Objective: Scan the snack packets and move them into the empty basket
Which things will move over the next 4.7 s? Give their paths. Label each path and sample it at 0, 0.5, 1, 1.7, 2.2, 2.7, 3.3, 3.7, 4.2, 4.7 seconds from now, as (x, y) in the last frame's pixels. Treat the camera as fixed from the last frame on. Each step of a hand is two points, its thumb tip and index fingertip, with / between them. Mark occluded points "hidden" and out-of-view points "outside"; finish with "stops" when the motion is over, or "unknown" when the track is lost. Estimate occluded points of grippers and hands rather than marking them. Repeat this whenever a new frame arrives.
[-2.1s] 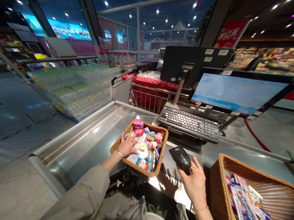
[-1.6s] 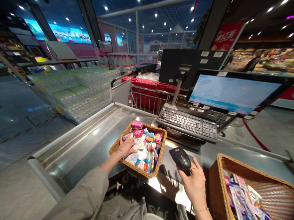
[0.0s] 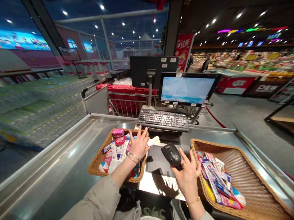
black handheld barcode scanner: (171, 155) (174, 154) (173, 155) (175, 155) (187, 157) (214, 166) (256, 189) (249, 182) (199, 157) (166, 151)
small white and yellow snack packet: (153, 141) (159, 141) (159, 141) (162, 141) (170, 142) (185, 145) (211, 155) hidden hidden hidden
left hand: (150, 146)/(150, 140) (155, 145)/(155, 139) (155, 145)/(156, 139) (157, 145)/(158, 139) (166, 145)/(166, 139) (179, 147)/(181, 141) (206, 159)/(217, 150) (198, 156)/(201, 144) (167, 150)/(169, 139) (141, 151)/(140, 141)
right hand: (174, 164)/(174, 159) (176, 163)/(176, 158) (175, 163)/(175, 157) (177, 164)/(177, 159) (188, 166)/(188, 160) (212, 174)/(216, 169) (248, 193)/(251, 196) (241, 188)/(246, 190) (197, 165)/(201, 160) (165, 159)/(168, 155)

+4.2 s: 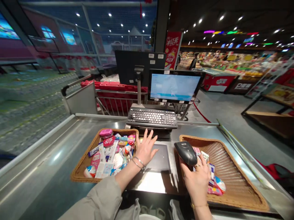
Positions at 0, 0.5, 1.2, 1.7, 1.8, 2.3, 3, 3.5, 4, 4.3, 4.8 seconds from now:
black handheld barcode scanner: (186, 153) (155, 150) (135, 158) (134, 159) (134, 159) (135, 157) (137, 155) (136, 155) (138, 155) stops
flat white and orange chocolate box: (104, 170) (104, 170) (104, 170) (104, 170) (104, 170) (102, 173) (110, 155) (110, 154) (111, 154) (112, 150) (119, 144)
left hand: (156, 149)/(157, 137) (130, 152)/(129, 141) (100, 164)/(101, 155) (101, 171)/(104, 164) (101, 172)/(104, 165) (105, 167)/(100, 165) (108, 149)/(105, 152) (112, 167)/(105, 149) (111, 166)/(106, 150) (114, 159)/(108, 145) (120, 154)/(114, 139)
right hand: (184, 161)/(188, 155) (154, 158)/(157, 154) (135, 166)/(137, 163) (133, 167)/(135, 163) (134, 167)/(136, 163) (135, 165)/(137, 162) (137, 162)/(138, 159) (136, 162)/(138, 159) (138, 162)/(139, 159) (138, 162)/(140, 159) (141, 162)/(142, 159)

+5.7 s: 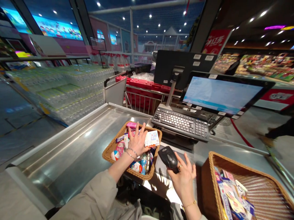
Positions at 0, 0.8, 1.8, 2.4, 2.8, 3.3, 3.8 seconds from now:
black handheld barcode scanner: (168, 158) (175, 159) (214, 173) (247, 195) (279, 218) (280, 219) (233, 183)
flat white and orange chocolate box: (152, 139) (156, 138) (180, 145) (194, 153) (212, 168) (232, 180) (232, 180)
left hand: (150, 148)/(147, 131) (155, 148)/(152, 131) (181, 154)/(184, 136) (196, 161)/(203, 144) (217, 173)/(230, 158) (219, 166)/(225, 150) (192, 157)/(195, 141)
right hand: (170, 167)/(170, 163) (177, 169)/(176, 164) (212, 181)/(214, 178) (241, 200)/(246, 200) outside outside (228, 189)/(233, 188)

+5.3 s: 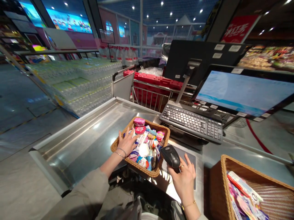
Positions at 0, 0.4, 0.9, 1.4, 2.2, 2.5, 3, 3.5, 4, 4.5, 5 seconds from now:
long white and blue candy stick pack: (142, 141) (142, 141) (144, 131) (147, 142) (146, 140) (147, 141) (149, 139) (157, 139) (160, 139) stops
left hand: (135, 143)/(140, 136) (136, 139)/(143, 136) (143, 135)/(147, 137) (144, 137)/(144, 139) (140, 142)/(141, 138) (140, 141)/(140, 140) (143, 141)/(143, 139) (149, 141)/(148, 140) (152, 141)/(152, 139) stops

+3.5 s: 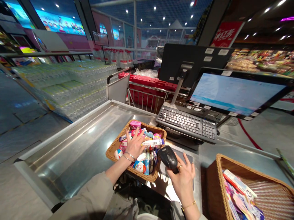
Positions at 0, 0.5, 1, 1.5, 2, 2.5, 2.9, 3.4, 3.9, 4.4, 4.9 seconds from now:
black handheld barcode scanner: (168, 157) (168, 157) (168, 157) (169, 158) (182, 161) (203, 170) (222, 180) (246, 195) (277, 218) outside (226, 180)
long white and blue candy stick pack: (153, 142) (156, 142) (156, 142) (157, 143) (168, 145) (184, 150) (196, 156) (209, 165) (227, 179) (247, 202) hidden
left hand: (145, 145)/(145, 143) (149, 144)/(148, 142) (149, 144)/(148, 142) (150, 145)/(150, 142) (160, 145)/(159, 144) (173, 147)/(175, 145) (185, 149)/(187, 148) (199, 153)/(203, 152) (220, 163)/(223, 163) (231, 166)/(248, 165) (190, 155)/(197, 148)
right hand: (168, 166)/(170, 163) (169, 166)/(171, 162) (170, 166)/(170, 162) (171, 168)/(171, 163) (183, 172)/(183, 167) (203, 181)/(205, 176) (220, 190)/(221, 186) (242, 204)/(249, 200) unknown

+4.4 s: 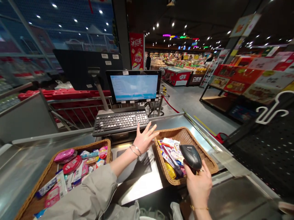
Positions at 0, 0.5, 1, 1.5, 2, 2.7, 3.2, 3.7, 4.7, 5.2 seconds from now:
black handheld barcode scanner: (191, 157) (153, 153) (131, 159) (117, 167) (112, 173) stops
blue cartoon snack pouch: (78, 211) (78, 211) (78, 211) (78, 211) (78, 211) (83, 207) (81, 187) (83, 185) (87, 181) (87, 184)
left hand: (154, 141)/(160, 133) (127, 153)/(130, 143) (99, 168)/(102, 157) (86, 185)/(89, 174) (86, 206)/(84, 196) (85, 212)/(82, 207) (87, 190)/(84, 184) (91, 184)/(87, 179) (89, 189)/(88, 179) (84, 182)/(86, 183)
right hand: (185, 163)/(190, 164) (152, 162)/(155, 156) (131, 170)/(133, 162) (118, 177)/(120, 169) (112, 183)/(114, 176) (112, 184)/(114, 176) (112, 182)/(115, 175) stops

